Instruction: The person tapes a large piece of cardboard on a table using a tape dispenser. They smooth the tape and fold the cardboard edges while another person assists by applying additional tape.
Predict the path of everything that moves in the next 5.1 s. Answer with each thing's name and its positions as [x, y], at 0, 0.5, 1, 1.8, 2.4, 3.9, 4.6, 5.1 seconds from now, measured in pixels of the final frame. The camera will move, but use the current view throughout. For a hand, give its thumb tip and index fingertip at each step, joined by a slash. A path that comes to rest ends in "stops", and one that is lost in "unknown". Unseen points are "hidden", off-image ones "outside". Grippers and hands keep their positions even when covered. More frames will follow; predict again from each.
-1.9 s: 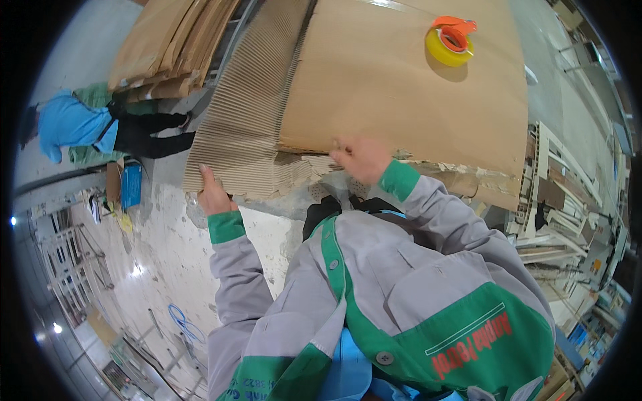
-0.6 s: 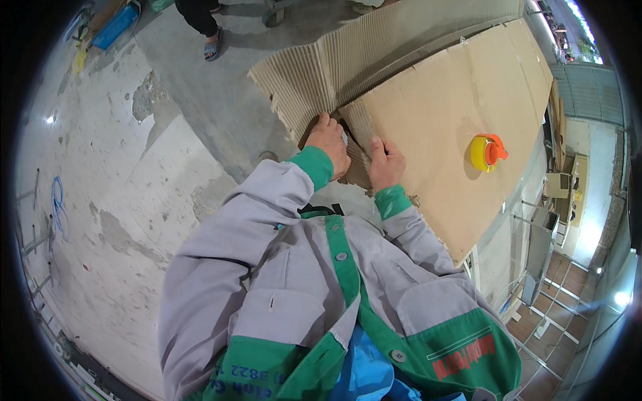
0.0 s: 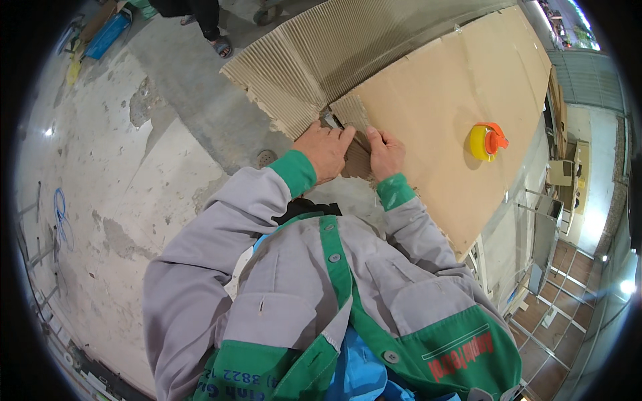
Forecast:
large brown cardboard wrapping: [421, 110] [422, 106] [427, 119] [424, 118] [430, 120] [422, 121] [419, 120] [418, 111]
left hand: [339, 157]/[338, 137] [348, 166]/[338, 143] [341, 167]/[335, 138] [338, 177]/[340, 129] [339, 178]/[340, 131] [305, 155]/[302, 149] [313, 145]/[318, 142] [318, 107]/[334, 113]
right hand: [370, 128]/[368, 139] [374, 130]/[372, 137] [375, 135]/[375, 139] [372, 130]/[371, 134] [372, 128]/[370, 133] [338, 161]/[344, 145] [350, 159]/[352, 147] [344, 132]/[349, 131]

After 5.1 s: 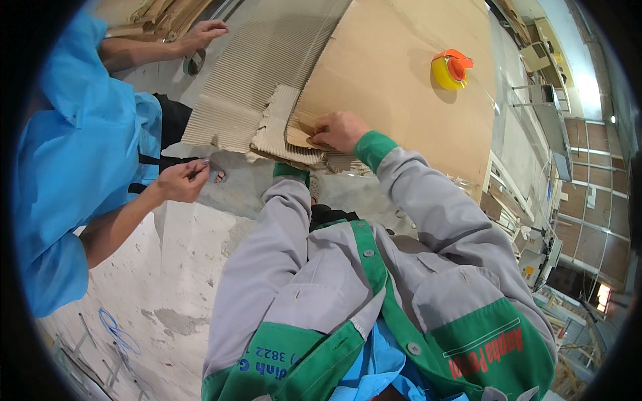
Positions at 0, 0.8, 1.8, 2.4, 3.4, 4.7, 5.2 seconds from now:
large brown cardboard wrapping: [371, 80] [383, 79] [391, 78] [411, 83] [396, 62] [327, 55] [359, 60]
left hand: [282, 126]/[298, 123] [256, 115]/[274, 100] [284, 109]/[278, 104] [295, 122]/[298, 94] [301, 133]/[294, 124] [322, 120]/[314, 117] [300, 118]/[315, 110]
right hand: [316, 137]/[320, 133] [367, 151]/[372, 122] [330, 139]/[317, 116] [328, 146]/[322, 116] [325, 159]/[323, 102] [352, 146]/[354, 103] [343, 148]/[337, 109]

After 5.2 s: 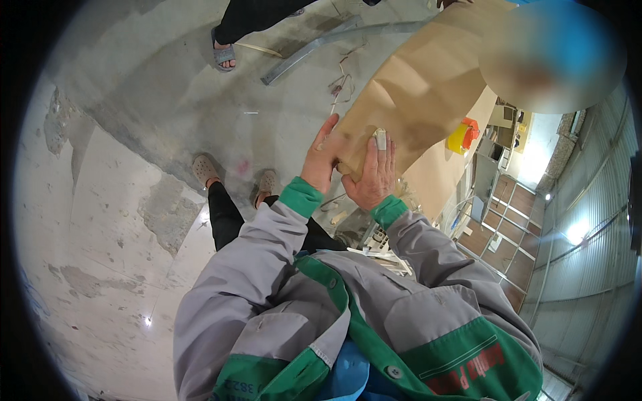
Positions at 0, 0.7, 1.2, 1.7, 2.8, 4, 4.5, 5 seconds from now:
large brown cardboard wrapping: [426, 105] [395, 107] [413, 105] [440, 146] [416, 130] [460, 129] [464, 140] [446, 159]
orange tape dispenser with yellow roll: [462, 136] [462, 136] [462, 136] [462, 136] [462, 136] [476, 98] [482, 114] [482, 114]
left hand: [328, 126]/[341, 118] [360, 170]/[354, 130] [316, 131]/[312, 119] [377, 102]/[337, 87] [346, 105]/[323, 62] [371, 161]/[382, 132] [376, 159]/[389, 129] [377, 152]/[388, 128]
right hand: [349, 173]/[372, 138] [362, 173]/[401, 146] [352, 175]/[381, 140] [343, 181]/[360, 139] [406, 142]/[417, 127] [479, 93]/[473, 92] [517, 170]/[526, 153] [375, 198]/[409, 171]

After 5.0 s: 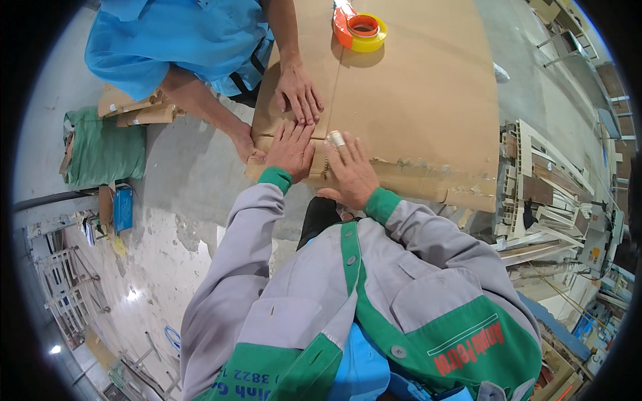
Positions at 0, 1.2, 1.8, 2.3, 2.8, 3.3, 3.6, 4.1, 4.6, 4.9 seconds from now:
large brown cardboard wrapping: [391, 90] [390, 78] [391, 60] [399, 43] [393, 64] [418, 134] [417, 170] [425, 133] [415, 101] [402, 106]
left hand: [313, 146]/[310, 123] [250, 173]/[260, 177] [255, 151]/[267, 152] [256, 153]/[267, 156] [296, 160]/[311, 160] [296, 156]/[306, 150] [299, 157]/[303, 154] [307, 155]/[308, 154] stops
right hand: [323, 181]/[328, 140] [313, 176]/[318, 143] [312, 176]/[318, 144] [313, 176]/[319, 144] [314, 175]/[319, 143] [319, 187]/[317, 167] [409, 218]/[414, 208] [487, 170]/[511, 180] [478, 165]/[493, 172] [478, 163]/[490, 169]

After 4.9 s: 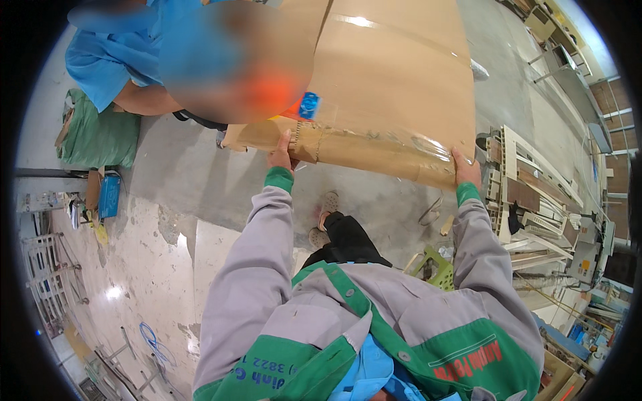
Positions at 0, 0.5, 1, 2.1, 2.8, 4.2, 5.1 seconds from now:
large brown cardboard wrapping: [376, 90] [365, 79] [359, 73] [368, 79] [363, 80] [383, 53] [471, 140]
left hand: [286, 132]/[286, 136] [292, 137]/[291, 136] [294, 137]/[292, 136] [291, 140]/[290, 137] [292, 139]/[291, 136] [293, 140]/[293, 161] [320, 263]/[372, 245]
right hand: [454, 149]/[468, 159] [454, 148]/[468, 156] [454, 150]/[469, 157] [453, 149]/[468, 158] [454, 149]/[470, 158] [454, 151]/[469, 159] [452, 243]/[447, 240]

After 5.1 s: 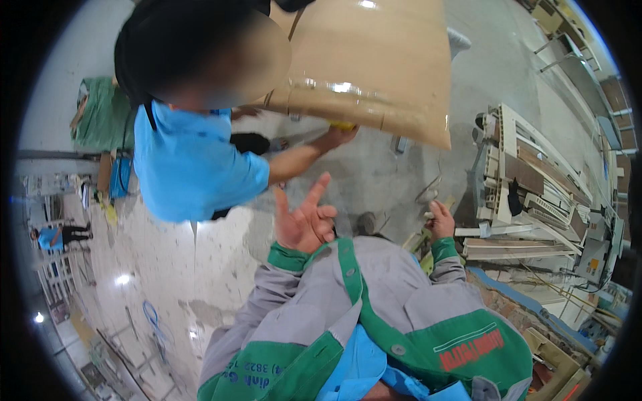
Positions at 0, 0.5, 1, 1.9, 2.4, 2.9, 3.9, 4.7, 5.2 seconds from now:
left hand: [274, 190]/[329, 180] [369, 222]/[394, 186] [388, 221]/[377, 193] [381, 220]/[379, 217] [347, 199]/[357, 215] [368, 201]/[376, 194] [366, 203]/[371, 205] [359, 203]/[363, 206] [349, 194]/[357, 204]
right hand: [434, 203]/[430, 202] [398, 194]/[388, 189] [399, 205]/[392, 210] [395, 246]/[376, 233] [404, 236]/[394, 198] [416, 241]/[413, 189] [407, 212]/[400, 194] [401, 210]/[393, 198] [400, 205]/[392, 195]

